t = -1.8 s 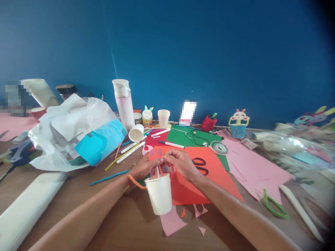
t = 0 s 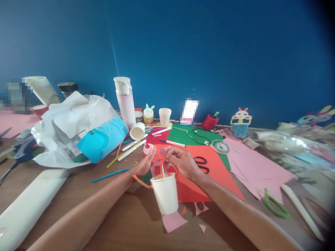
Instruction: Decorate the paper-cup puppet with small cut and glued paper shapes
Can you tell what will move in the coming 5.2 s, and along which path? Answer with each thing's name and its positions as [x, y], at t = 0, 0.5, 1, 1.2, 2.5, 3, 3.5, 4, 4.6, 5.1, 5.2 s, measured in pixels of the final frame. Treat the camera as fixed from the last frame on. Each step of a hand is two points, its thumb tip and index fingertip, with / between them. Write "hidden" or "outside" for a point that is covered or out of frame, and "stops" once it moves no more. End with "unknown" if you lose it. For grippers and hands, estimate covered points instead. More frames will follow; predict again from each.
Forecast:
white paper-cup puppet with red face and pipe-cleaner arms: [165, 193] [164, 190] [166, 180] [165, 180] [162, 190] [164, 193] [167, 193] stops
right hand: [166, 156]/[169, 160] [167, 154]/[170, 158] [173, 148]/[175, 152] [173, 148]/[175, 151] [168, 153]/[170, 157] [168, 155]/[170, 158] stops

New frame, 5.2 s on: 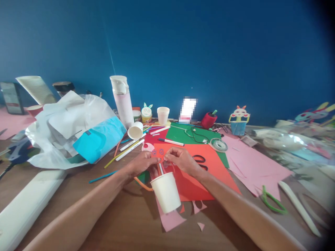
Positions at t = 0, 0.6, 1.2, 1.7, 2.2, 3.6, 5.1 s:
left hand: [164, 161]/[162, 165] [164, 161]/[164, 165] [163, 162]/[164, 165] [163, 161]/[165, 164] [164, 162]/[164, 167] [164, 162]/[158, 174] [162, 161]/[158, 171]
right hand: [166, 156]/[167, 159] [166, 156]/[167, 149] [166, 158]/[166, 161] [165, 158]/[167, 160] [165, 158]/[167, 161] [166, 159]/[167, 161] [166, 157]/[166, 157]

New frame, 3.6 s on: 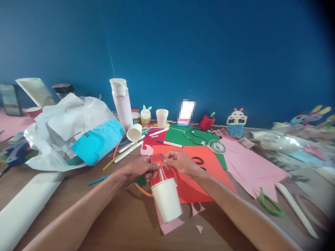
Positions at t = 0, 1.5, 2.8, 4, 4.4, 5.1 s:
white paper-cup puppet with red face and pipe-cleaner arms: [166, 199] [167, 195] [167, 188] [168, 189] stops
left hand: [162, 164]/[157, 176] [160, 163]/[157, 174] [159, 157]/[154, 166] [159, 153]/[157, 165] stops

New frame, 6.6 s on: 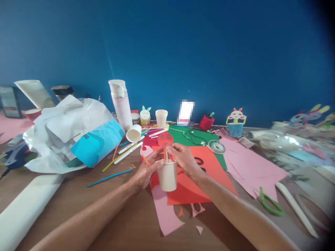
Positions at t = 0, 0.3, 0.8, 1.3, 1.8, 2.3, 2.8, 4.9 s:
white paper-cup puppet with red face and pipe-cleaner arms: [167, 176] [166, 177] [166, 177] [166, 179] [165, 178] [163, 185] [162, 187] [156, 183]
left hand: [164, 161]/[166, 147] [163, 162]/[164, 148] [162, 161]/[162, 149] [163, 162]/[163, 148] [141, 144]/[163, 149] [162, 157]/[163, 153] [161, 155]/[161, 156] [155, 152]/[153, 155]
right hand: [168, 147]/[170, 154] [167, 149]/[169, 156] [167, 149]/[169, 154] [168, 149]/[169, 154] [168, 149]/[169, 153] [162, 154]/[166, 159] [162, 155]/[166, 159] unknown

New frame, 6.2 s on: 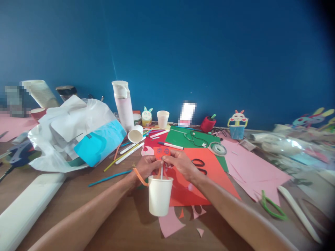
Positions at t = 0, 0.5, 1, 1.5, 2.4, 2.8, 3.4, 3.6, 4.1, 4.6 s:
white paper-cup puppet with red face and pipe-cleaner arms: [160, 195] [160, 198] [160, 197] [159, 196] [157, 195] [159, 192] [165, 187] [164, 188] stops
right hand: [164, 157]/[163, 159] [163, 157]/[165, 162] [163, 157]/[164, 160] [163, 156]/[163, 158] [163, 156]/[161, 159] [166, 154]/[164, 157] [173, 150]/[171, 151] [171, 152]/[170, 153] [171, 153]/[170, 155] [174, 152]/[171, 156]

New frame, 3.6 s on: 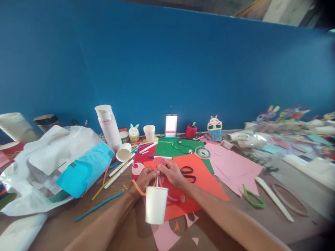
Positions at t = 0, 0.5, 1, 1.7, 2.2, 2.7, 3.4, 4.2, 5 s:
left hand: [161, 172]/[161, 177] [161, 173]/[160, 179] [162, 172]/[159, 179] [163, 175]/[161, 179] [163, 177]/[161, 179] [163, 178]/[161, 179] [164, 178]/[162, 180] [163, 173]/[160, 182] [163, 174]/[160, 181]
right hand: [159, 166]/[158, 167] [159, 167]/[159, 169] [162, 165]/[160, 169] [162, 165]/[159, 169] [163, 164]/[161, 166] [166, 161]/[167, 166] [163, 164]/[164, 166] [162, 164]/[164, 166] [160, 170]/[159, 167]

